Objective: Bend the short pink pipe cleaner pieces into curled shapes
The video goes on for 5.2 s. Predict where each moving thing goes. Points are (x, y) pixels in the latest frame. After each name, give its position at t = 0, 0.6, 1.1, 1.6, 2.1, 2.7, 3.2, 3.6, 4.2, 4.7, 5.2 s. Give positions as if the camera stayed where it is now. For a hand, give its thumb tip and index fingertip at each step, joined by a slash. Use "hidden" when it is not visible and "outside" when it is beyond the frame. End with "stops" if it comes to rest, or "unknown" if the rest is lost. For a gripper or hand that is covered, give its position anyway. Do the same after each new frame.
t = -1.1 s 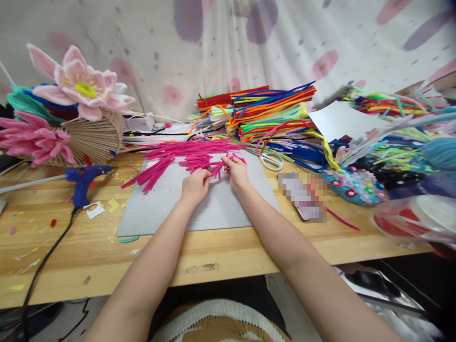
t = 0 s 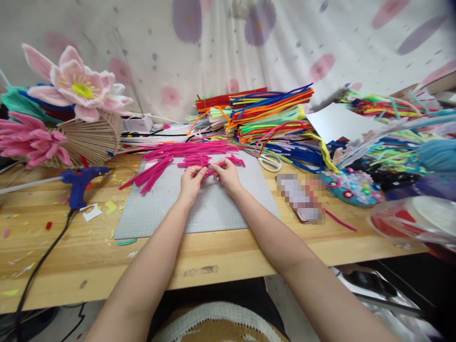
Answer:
left hand: (207, 168)/(207, 170) (212, 177)/(214, 176) (211, 177)/(213, 177) (207, 174)/(209, 175) (212, 171)/(215, 176) (214, 176)/(217, 182) (216, 179)/(219, 183) (214, 173)/(213, 173) (206, 175)/(206, 181) (214, 173)/(210, 178) (205, 168)/(204, 173)
right hand: (210, 163)/(217, 166) (213, 162)/(219, 167) (220, 158)/(225, 164) (209, 166)/(210, 165) (212, 163)/(213, 163) (223, 157)/(222, 159) (225, 155)/(225, 158) (214, 156)/(215, 162) (228, 151)/(231, 153) (209, 164)/(213, 170) (225, 152)/(227, 156)

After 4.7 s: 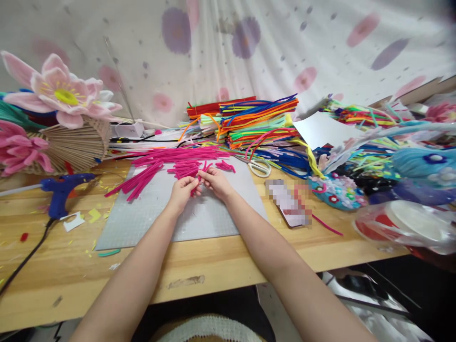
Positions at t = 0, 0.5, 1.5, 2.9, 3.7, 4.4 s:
bent pink pipe cleaner: hidden (185, 190) (171, 180) (168, 188) stops
left hand: (202, 180)/(199, 185) (194, 174)/(192, 179) (173, 174)/(176, 171) (175, 178)/(174, 183) (148, 178)/(146, 177) (142, 176)/(144, 174)
right hand: (198, 171)/(202, 177) (214, 158)/(216, 163) (206, 176)/(203, 174) (205, 177)/(209, 178) (204, 176)/(207, 181) (204, 176)/(206, 182)

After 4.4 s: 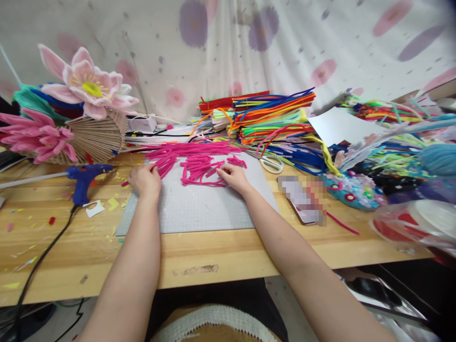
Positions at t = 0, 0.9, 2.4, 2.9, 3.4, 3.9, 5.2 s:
left hand: (157, 168)/(158, 167) (198, 170)/(203, 164) (214, 177)/(212, 167) (216, 178)/(212, 169) (216, 176)/(215, 170) (219, 178)/(217, 180) (210, 173)/(208, 176)
right hand: (216, 170)/(218, 176) (211, 164)/(213, 170) (215, 162)/(219, 165) (215, 163)/(213, 166) (217, 163)/(217, 165) (220, 160)/(221, 162) (215, 164)/(212, 164)

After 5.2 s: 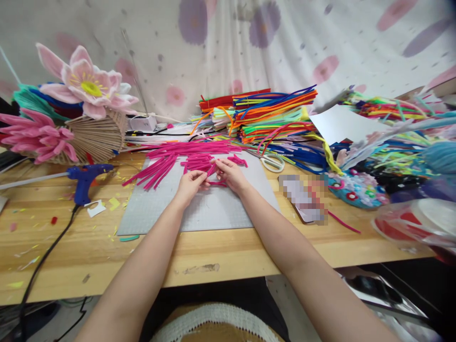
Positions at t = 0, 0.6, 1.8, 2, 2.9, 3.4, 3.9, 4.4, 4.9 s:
left hand: (210, 173)/(208, 175) (207, 174)/(208, 174) (202, 172)/(203, 173) (197, 166)/(192, 162) (209, 171)/(206, 171) (208, 172)/(204, 173) (208, 174)/(204, 175) (206, 178)/(203, 178) (209, 176)/(206, 174)
right hand: (215, 163)/(212, 163) (209, 170)/(209, 166) (209, 179)/(207, 178) (208, 177)/(210, 178) (206, 178)/(209, 178) (215, 167)/(214, 161) (226, 159)/(230, 158) (228, 159)/(232, 158) (220, 162)/(225, 162)

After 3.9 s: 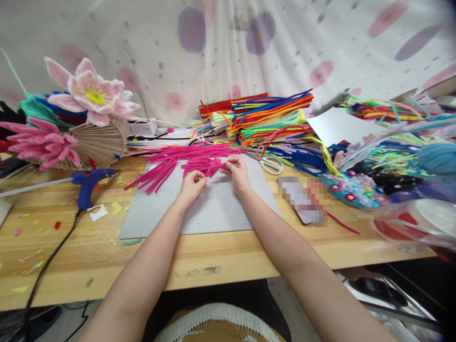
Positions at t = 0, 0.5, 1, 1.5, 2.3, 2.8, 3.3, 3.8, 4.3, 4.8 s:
branched pink pipe cleaner piece: (213, 169) (215, 169) (213, 171) (210, 174) (207, 173) (209, 175) (209, 173) (210, 175) (208, 179) (212, 177)
right hand: (225, 162)/(230, 161) (228, 162)/(232, 162) (220, 165)/(224, 165) (212, 172)/(215, 170) (209, 175)/(212, 174) (213, 172)/(217, 169) (219, 169)/(222, 165) (215, 170)/(218, 166) (207, 175)/(207, 173) (217, 164)/(221, 170)

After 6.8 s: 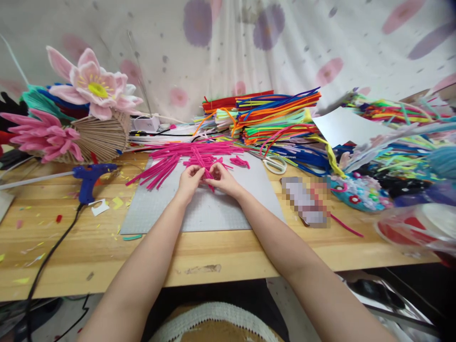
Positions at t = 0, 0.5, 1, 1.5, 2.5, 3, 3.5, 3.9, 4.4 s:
branched pink pipe cleaner piece: (206, 172) (205, 173) (206, 174) (207, 173) (199, 170) (196, 167) (198, 164) (201, 154) (201, 153)
left hand: (209, 168)/(203, 171) (208, 169)/(202, 171) (210, 177)/(206, 169) (209, 174)/(203, 166) (194, 158)/(198, 160) (189, 149)/(194, 149) (194, 145)/(200, 147) (201, 133)/(204, 137) (201, 135)/(199, 130)
right hand: (207, 180)/(213, 173) (207, 177)/(210, 176) (209, 175)/(210, 177) (210, 174)/(212, 175) (202, 175)/(202, 183) (198, 169)/(199, 180) (198, 164)/(199, 173) (203, 150)/(203, 156) (202, 144)/(203, 152)

